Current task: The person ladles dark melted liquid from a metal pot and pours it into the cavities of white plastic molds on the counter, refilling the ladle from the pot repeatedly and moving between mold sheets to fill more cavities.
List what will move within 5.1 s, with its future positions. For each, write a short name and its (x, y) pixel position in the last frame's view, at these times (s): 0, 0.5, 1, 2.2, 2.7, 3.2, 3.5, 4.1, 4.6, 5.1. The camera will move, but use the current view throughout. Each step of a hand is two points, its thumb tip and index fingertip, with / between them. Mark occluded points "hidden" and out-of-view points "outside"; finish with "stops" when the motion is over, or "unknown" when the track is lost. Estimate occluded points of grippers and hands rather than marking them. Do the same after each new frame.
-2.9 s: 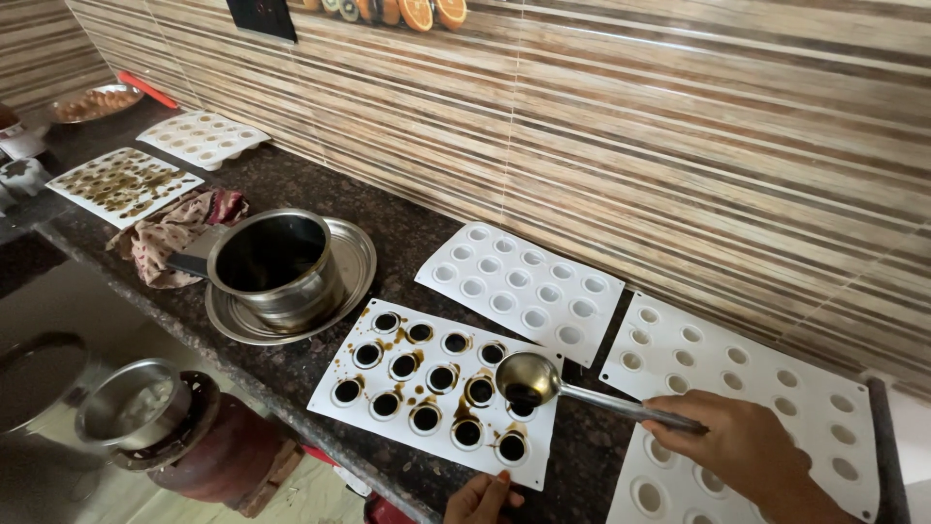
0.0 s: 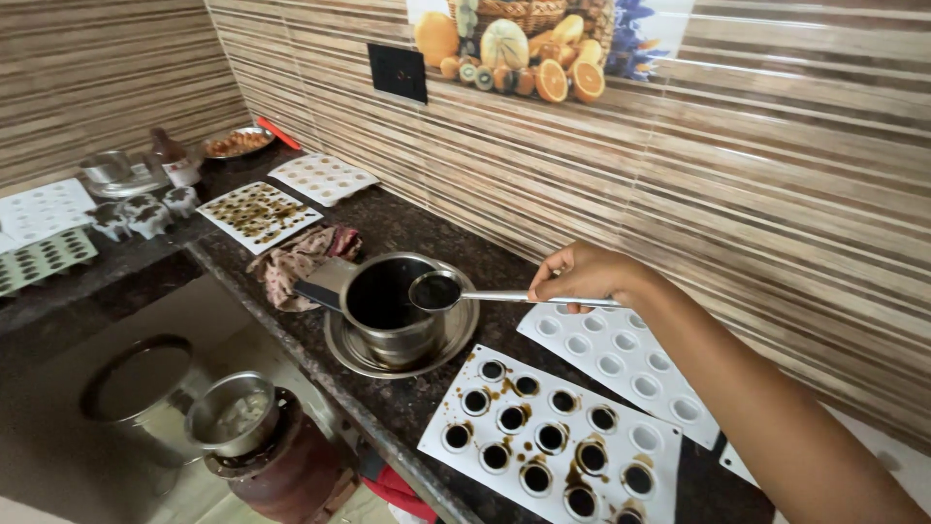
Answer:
steel ladle: (480, 295) (564, 360) (639, 445) (651, 458) (661, 450) (708, 446) (712, 443) (689, 448) (616, 372) (398, 288)
right hand: (531, 299)/(536, 301) (639, 381)/(638, 374) (722, 486)/(727, 480) (737, 507)/(738, 502) (750, 514)/(756, 516) (804, 517)/(806, 504) outside/(813, 508) outside/(806, 521) (707, 444)/(711, 436) (434, 304)/(438, 302)

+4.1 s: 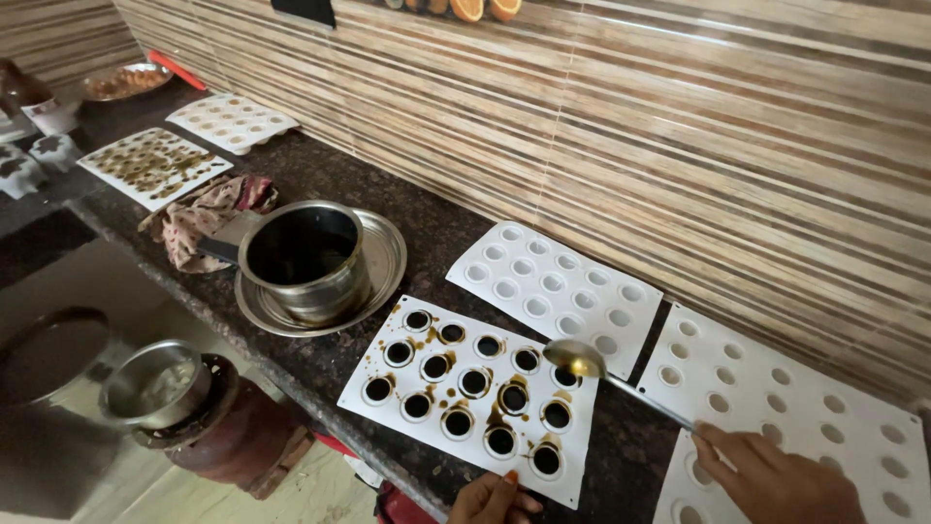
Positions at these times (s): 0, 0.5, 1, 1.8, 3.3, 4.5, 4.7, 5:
steel ladle: (612, 380) (539, 313) (296, 239) (320, 262) (506, 315) (616, 397) stops
left hand: (511, 475)/(521, 496) (432, 438)/(435, 446) (233, 262)/(253, 266) (247, 222)/(277, 237) (388, 328)/(395, 322) (546, 351)/(549, 350) stops
right hand: (734, 463)/(711, 436) (621, 377)/(627, 369) (336, 254)/(343, 252) (353, 268)/(367, 269) (559, 361)/(579, 364) (673, 464)/(683, 469) stops

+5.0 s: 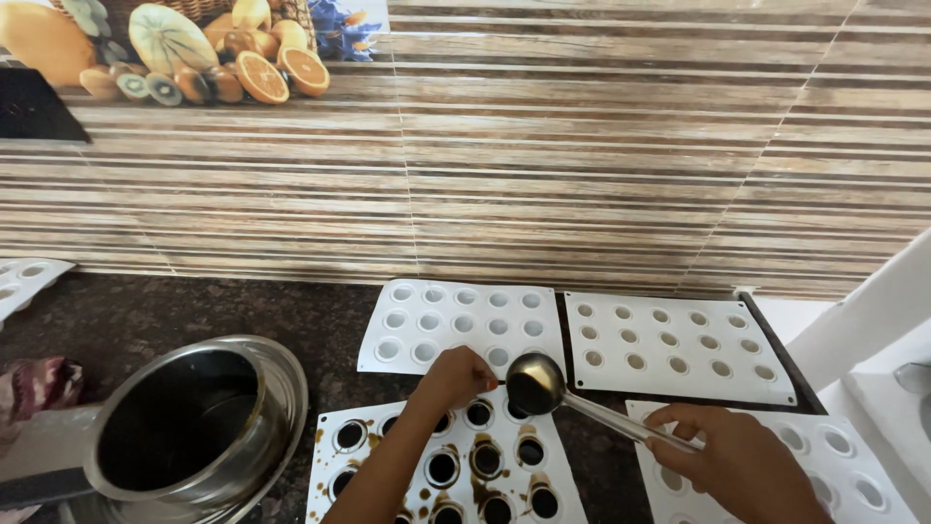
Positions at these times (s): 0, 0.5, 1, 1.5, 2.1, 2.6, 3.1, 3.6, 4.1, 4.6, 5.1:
steel ladle: (576, 403) (574, 405) (573, 406) (577, 405) (586, 403) (447, 370) (240, 366) (219, 391) (256, 402) (291, 430) (271, 422)
steel pot: (188, 431) (188, 431) (188, 431) (188, 431) (188, 431) (188, 431) (188, 431) (201, 414) (191, 422) (204, 427) (195, 422)
left hand: (491, 386)/(492, 382) (491, 387)/(493, 381) (494, 386)/(491, 380) (494, 386)/(493, 380) (480, 377)/(480, 376) (220, 505)/(222, 495) (80, 417)/(124, 422) (132, 388)/(158, 392) (154, 357)/(175, 364) (171, 362)/(188, 364) (137, 366)/(152, 365)
right hand: (653, 442)/(652, 440) (650, 452)/(653, 445) (648, 460)/(651, 437) (652, 454)/(653, 435) (661, 445)/(667, 443) (541, 394)/(550, 389) (304, 399)/(327, 385) (275, 428)/(296, 412) (303, 421)/(313, 410) (336, 441)/(345, 430) (335, 439)/(354, 439)

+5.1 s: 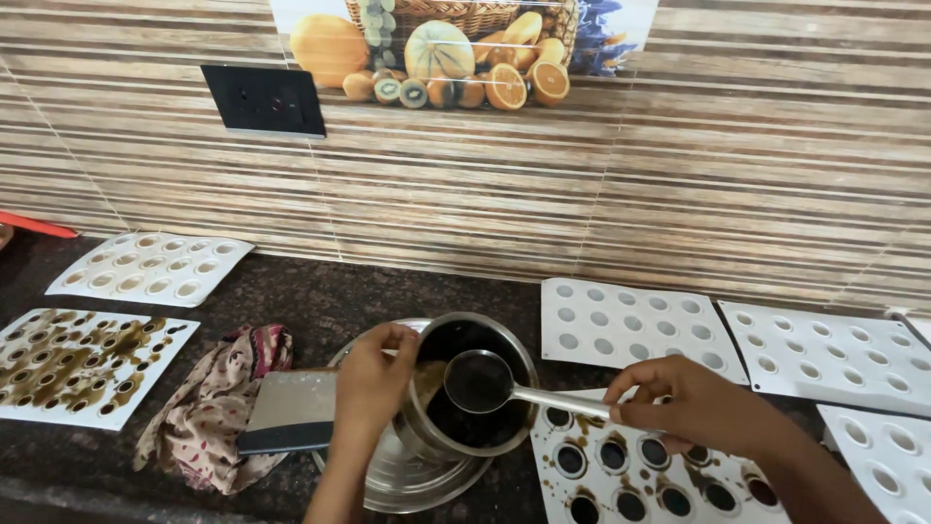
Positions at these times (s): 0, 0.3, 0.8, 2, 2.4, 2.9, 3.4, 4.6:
steel ladle: (529, 394) (540, 397) (554, 398) (705, 397) (694, 406) (699, 409) (700, 410) (665, 408)
steel pot: (465, 389) (454, 391) (444, 388) stops
left hand: (413, 334)/(412, 336) (394, 339)/(394, 341) (379, 340)/(379, 343) (518, 439)/(501, 426) (524, 429)/(523, 416) (526, 429)/(526, 418) (528, 429)/(527, 415) (535, 431)/(536, 412)
right hand: (609, 412)/(611, 415) (620, 413)/(626, 413) (639, 423)/(644, 421) (790, 434)/(792, 436) (774, 443)/(774, 442) (777, 447)/(778, 447) (779, 452)/(778, 449) (742, 447)/(741, 444)

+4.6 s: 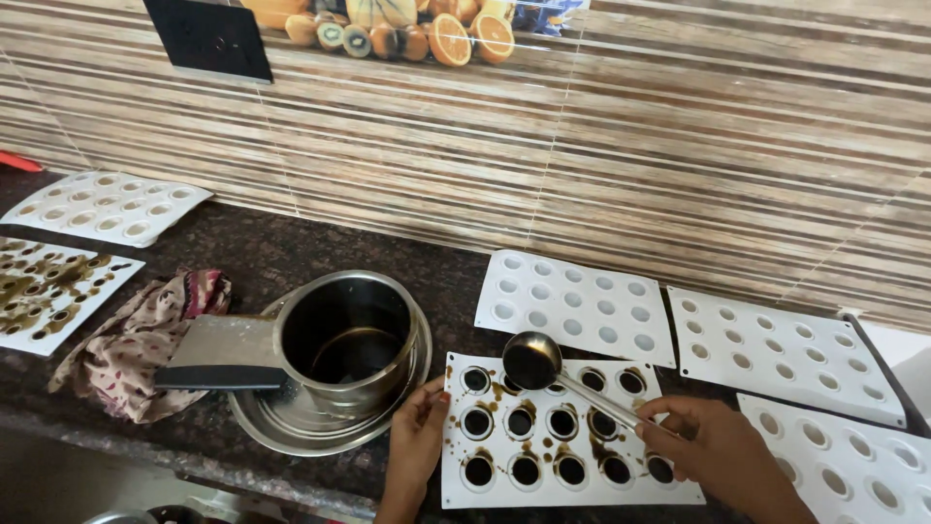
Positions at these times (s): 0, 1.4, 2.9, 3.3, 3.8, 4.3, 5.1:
steel ladle: (572, 384) (601, 407) (581, 434) (591, 427) (592, 435) (607, 454) (625, 486)
left hand: (447, 398)/(452, 380) (432, 422)/(436, 407) (438, 438)/(439, 422) stops
right hand: (635, 428)/(640, 425) (685, 471)/(691, 464) (656, 498)/(661, 492) (673, 492)/(682, 490) (678, 507)/(688, 500) outside/(710, 520) outside

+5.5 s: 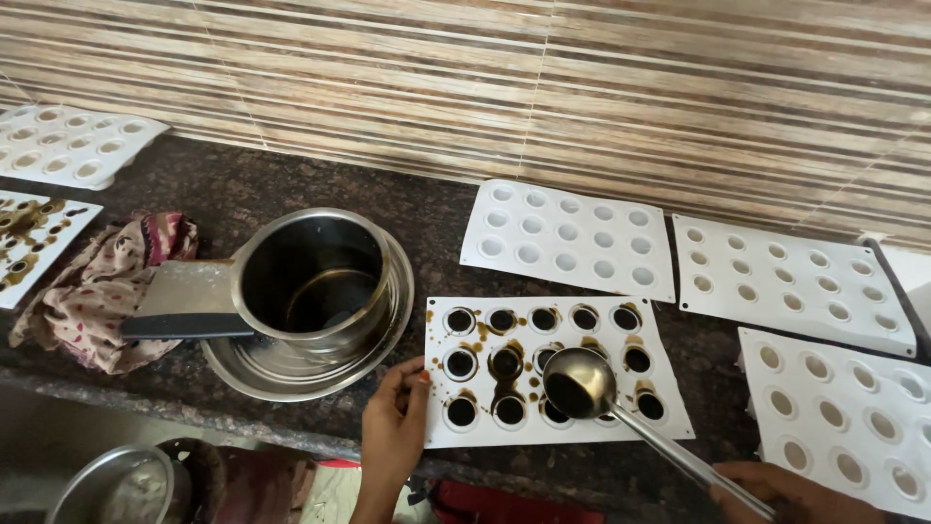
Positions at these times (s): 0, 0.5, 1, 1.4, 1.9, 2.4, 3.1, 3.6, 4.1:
steel ladle: (626, 418) (611, 389) (463, 301) (550, 381) (549, 419) (548, 414) (548, 404) (543, 416) (538, 422)
right hand: (725, 492)/(732, 475) (723, 461)/(727, 450) (555, 339)/(564, 338) (640, 463)/(651, 443) (622, 496)/(636, 474) (631, 497)/(636, 466) (631, 479)/(638, 459) (642, 499)/(638, 470) (636, 491)/(637, 461)

